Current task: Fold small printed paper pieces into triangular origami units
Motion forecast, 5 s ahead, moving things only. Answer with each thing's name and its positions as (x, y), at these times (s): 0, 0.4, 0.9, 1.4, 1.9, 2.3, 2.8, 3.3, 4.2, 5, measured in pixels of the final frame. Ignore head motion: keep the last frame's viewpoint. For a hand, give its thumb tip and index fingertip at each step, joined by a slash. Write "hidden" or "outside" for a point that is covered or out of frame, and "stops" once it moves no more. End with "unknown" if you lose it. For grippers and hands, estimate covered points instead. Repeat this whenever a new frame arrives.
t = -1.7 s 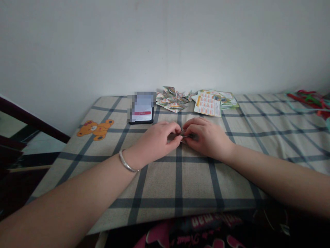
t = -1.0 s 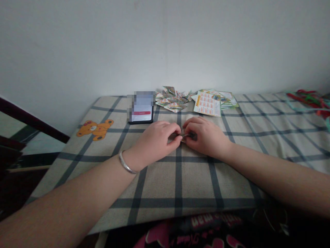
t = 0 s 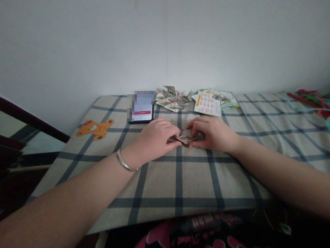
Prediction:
left hand: (180, 144)/(177, 141) (177, 138)/(173, 140) (182, 143)/(178, 142) (180, 138)/(174, 139) (180, 134)/(175, 134) (182, 137)/(182, 131) (182, 138)/(178, 138) (180, 137)/(179, 140) (177, 133)/(179, 132) (182, 140)/(179, 140)
right hand: (188, 146)/(195, 138) (189, 140)/(196, 139) (186, 143)/(191, 140) (186, 139)/(195, 139) (187, 136)/(194, 137) (186, 137)/(192, 139) (185, 138)/(191, 138) (185, 138)/(191, 141) (187, 138)/(200, 143) (185, 144)/(195, 145)

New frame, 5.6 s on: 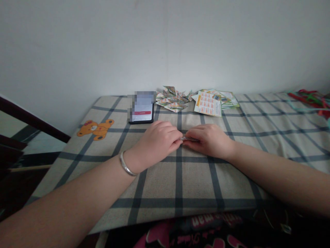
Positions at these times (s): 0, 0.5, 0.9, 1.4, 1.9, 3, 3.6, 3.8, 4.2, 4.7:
folded printed paper origami unit: (185, 138) (184, 136) (186, 133) (185, 120) (183, 124) (181, 109) stops
green and white printed paper square: (208, 106) (208, 106) (208, 106) (208, 106) (208, 106) (208, 106) (209, 106) (209, 105) (212, 102) (206, 119)
left hand: (182, 141)/(177, 142) (179, 138)/(177, 138) (174, 133)/(174, 135) (170, 125)/(166, 127) (168, 125)/(168, 122) (174, 136)/(176, 137) (175, 137)/(177, 136) stops
right hand: (184, 143)/(190, 143) (186, 140)/(193, 141) (191, 138)/(196, 138) (199, 123)/(195, 117) (198, 127)/(197, 127) (196, 119)/(190, 115) (203, 114)/(202, 107) (204, 112)/(205, 110) (208, 111)/(207, 110) (197, 130)/(201, 132)

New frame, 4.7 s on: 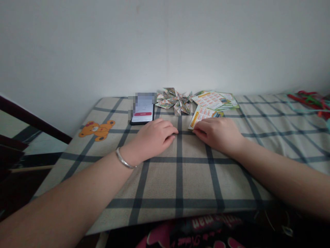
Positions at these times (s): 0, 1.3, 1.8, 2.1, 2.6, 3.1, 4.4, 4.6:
green and white printed paper square: (205, 119) (186, 136) (188, 146) (188, 146) (186, 143) stops
left hand: (174, 137)/(177, 134) (180, 140)/(179, 145) (173, 138)/(178, 133) (173, 138)/(177, 131) (175, 135)/(173, 133) (177, 139)/(168, 132) (175, 137)/(177, 131) (176, 136)/(177, 134)
right hand: (196, 130)/(200, 132) (196, 146)/(193, 146) (196, 155)/(195, 157) (193, 152)/(193, 154) (188, 140)/(188, 139) (185, 135)/(188, 134) stops

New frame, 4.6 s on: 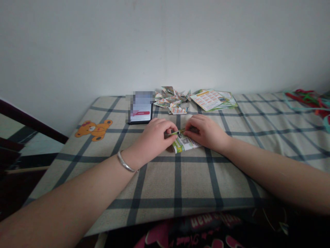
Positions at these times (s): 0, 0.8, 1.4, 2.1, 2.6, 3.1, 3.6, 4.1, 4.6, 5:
green and white printed paper square: (185, 141) (186, 139) (182, 130) (184, 131) (181, 129) (181, 128) (183, 128) (182, 134) stops
left hand: (175, 136)/(175, 134) (176, 130)/(179, 129) (171, 124)/(175, 120) (174, 126)/(178, 119) (169, 123)/(174, 117) (168, 123)/(172, 116) (173, 124)/(173, 119) (170, 128)/(171, 128) stops
right hand: (185, 133)/(187, 132) (187, 130)/(189, 126) (187, 127)/(189, 119) (188, 124)/(195, 120) (189, 123)/(191, 117) (189, 122)/(187, 117) (190, 120)/(191, 116) (190, 126)/(187, 122) (188, 129)/(186, 126) (188, 129)/(186, 125)

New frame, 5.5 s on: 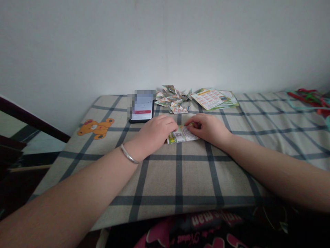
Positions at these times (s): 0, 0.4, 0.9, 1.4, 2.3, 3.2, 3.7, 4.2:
left hand: (173, 130)/(175, 132) (175, 137)/(175, 134) (174, 136)/(172, 137) (171, 140)/(172, 137) (170, 144)/(173, 149) (167, 142)/(174, 150) (165, 143)/(170, 150) (164, 142)/(170, 151)
right hand: (189, 128)/(186, 127) (189, 127)/(186, 126) (185, 138)/(182, 140) (185, 146)/(177, 147) (185, 146)/(177, 145) (195, 145)/(190, 147) (204, 143)/(197, 146) (209, 141)/(201, 146)

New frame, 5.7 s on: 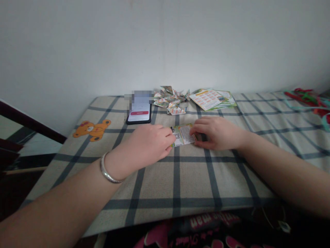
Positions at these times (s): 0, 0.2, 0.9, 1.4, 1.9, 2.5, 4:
green and white printed paper square: (181, 135) (181, 134) (182, 134) (182, 134) (185, 136) (186, 138) (189, 138)
left hand: (170, 146)/(169, 144) (170, 144)/(170, 143) (172, 142)/(170, 144) (171, 140)/(170, 141) (172, 141)/(172, 140) (173, 147)/(180, 148) (175, 148)/(181, 147)
right hand: (196, 144)/(192, 137) (196, 141)/(196, 139) (191, 144)/(193, 142) (193, 137)/(192, 137) (192, 148)/(191, 146) (192, 149)/(193, 149) (199, 150)/(194, 153)

